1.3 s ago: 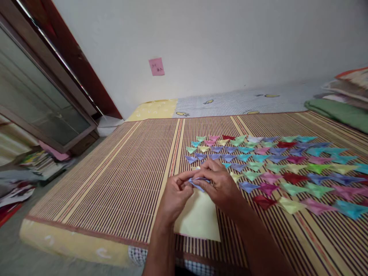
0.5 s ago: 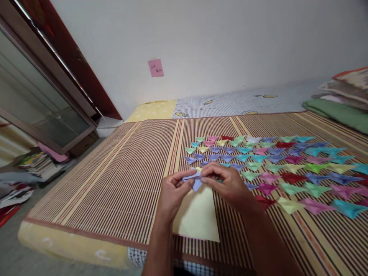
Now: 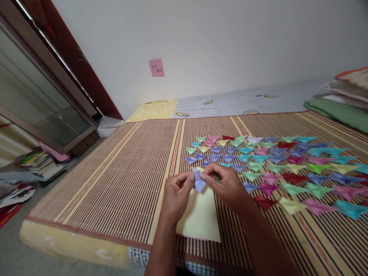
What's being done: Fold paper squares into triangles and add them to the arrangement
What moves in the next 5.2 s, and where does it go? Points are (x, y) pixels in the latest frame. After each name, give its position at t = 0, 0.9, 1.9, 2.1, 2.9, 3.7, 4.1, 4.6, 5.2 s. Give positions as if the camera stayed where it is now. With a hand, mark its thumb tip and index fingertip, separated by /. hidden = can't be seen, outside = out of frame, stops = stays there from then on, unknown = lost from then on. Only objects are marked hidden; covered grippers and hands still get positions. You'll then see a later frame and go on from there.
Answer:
left hand: (198, 174)/(202, 175) (199, 182)/(201, 188) (201, 176)/(200, 183) (201, 174)/(199, 181) (199, 173)/(197, 180) (202, 172)/(202, 179) (207, 179)/(204, 184) (194, 172)/(194, 181) (193, 172)/(193, 183)
right hand: (201, 174)/(204, 180) (200, 177)/(200, 180) (203, 173)/(204, 177) (204, 174)/(203, 177) (201, 174)/(201, 176) (205, 168)/(205, 174) (203, 174)/(205, 180) (198, 176)/(201, 184) (200, 177)/(202, 188)

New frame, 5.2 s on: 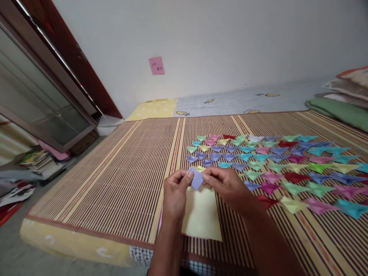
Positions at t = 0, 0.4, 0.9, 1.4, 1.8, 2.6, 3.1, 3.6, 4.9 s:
lavender folded paper: (196, 180) (205, 183) (207, 189) (200, 185) (198, 167) (194, 170) (189, 171) (192, 165) (195, 170)
left hand: (194, 171)/(195, 181) (204, 175)/(201, 184) (209, 181)/(204, 187) (204, 182)/(198, 185) (197, 171)/(191, 175) (194, 171)/(191, 169) (187, 171)/(188, 177) (191, 170)/(191, 170) (191, 170)/(192, 164)
right hand: (202, 176)/(203, 187) (202, 170)/(203, 176) (201, 175)/(205, 180) (200, 181)/(205, 188) (200, 173)/(206, 180) (202, 170)/(200, 172) (196, 173)/(197, 173) (202, 169)/(202, 174) (200, 170)/(205, 177)

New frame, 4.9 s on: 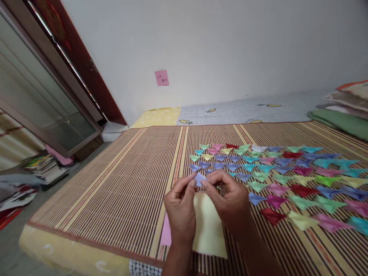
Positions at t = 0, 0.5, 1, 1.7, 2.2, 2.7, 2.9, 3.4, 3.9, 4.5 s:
lavender folded paper: (200, 180) (199, 183) (202, 187) (197, 187) (196, 186) (195, 189) (197, 188) (204, 184) (205, 186) (194, 183)
left hand: (196, 180)/(196, 174) (196, 180)/(197, 176) (200, 182)/(196, 173) (197, 184)/(196, 190) (196, 183)/(195, 190) (201, 187)/(198, 197) (207, 188)/(201, 193) (202, 182)/(199, 190) (202, 183)/(203, 192) (195, 182)/(195, 191)
right hand: (205, 180)/(209, 188) (201, 181)/(201, 175) (202, 181)/(204, 183) (204, 183)/(206, 194) (202, 187)/(206, 197) (198, 186)/(201, 193) (201, 181)/(203, 188) (208, 176)/(209, 184) (206, 177)/(209, 184) (197, 185)/(201, 194)

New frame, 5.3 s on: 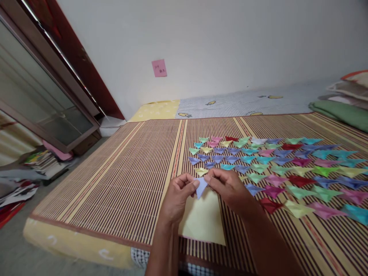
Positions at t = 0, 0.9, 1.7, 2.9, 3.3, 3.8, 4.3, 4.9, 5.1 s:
lavender folded paper: (201, 186) (198, 173) (196, 175) (200, 177) (204, 183) (201, 180) (195, 176) stops
left hand: (203, 182)/(197, 187) (199, 172)/(197, 166) (195, 175)/(198, 164) (208, 177)/(197, 163) (204, 175)/(202, 182) (201, 183)/(201, 177) (195, 180)/(193, 176) (194, 176)/(191, 179) (194, 175)/(190, 179)
right hand: (205, 176)/(212, 188) (204, 173)/(201, 176) (202, 177)/(199, 176) (203, 171)/(202, 175) (202, 174)/(203, 180) (203, 171)/(202, 168) (200, 179)/(199, 179) (198, 176)/(200, 182) (199, 175)/(200, 181)

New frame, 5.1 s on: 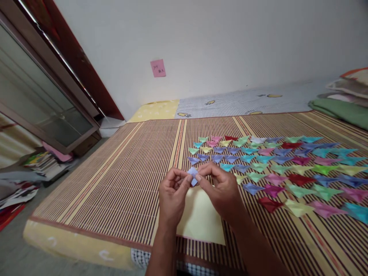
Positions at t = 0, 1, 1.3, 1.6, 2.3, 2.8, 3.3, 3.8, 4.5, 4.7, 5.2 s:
lavender folded paper: (193, 176) (195, 177) (195, 178) (195, 179) (198, 183) (192, 171) (194, 174) (193, 175) (192, 171) stops
left hand: (193, 174)/(189, 179) (195, 174)/(192, 179) (197, 176)/(194, 181) (197, 176)/(196, 179) (204, 181)/(198, 181) (197, 177)/(191, 176) (194, 176)/(193, 176) stops
right hand: (198, 175)/(199, 181) (196, 175)/(197, 180) (199, 175)/(201, 182) (199, 175)/(202, 183) (200, 181)/(204, 188) (197, 175)/(197, 176) (198, 175)/(198, 178) (198, 175)/(195, 176) (195, 176)/(196, 174) (196, 176)/(196, 177) (196, 174)/(198, 179)

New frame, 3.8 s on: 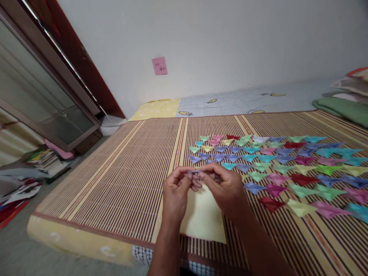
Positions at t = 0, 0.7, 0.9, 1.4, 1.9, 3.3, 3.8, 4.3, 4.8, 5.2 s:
lavender folded paper: (195, 173) (194, 169) (194, 169) (195, 170) (196, 171) (193, 175) (213, 256) hidden hidden hidden
left hand: (195, 173)/(196, 172) (194, 174)/(192, 169) (193, 174)/(194, 171) (194, 172)/(193, 172) (195, 171)/(188, 168) (197, 174)/(196, 181) (229, 266)/(217, 270) unknown
right hand: (200, 173)/(197, 174) (197, 175)/(198, 172) (198, 174)/(198, 175) (198, 173)/(199, 177) (200, 171)/(204, 173) (199, 173)/(201, 184) (223, 258)/outside unknown

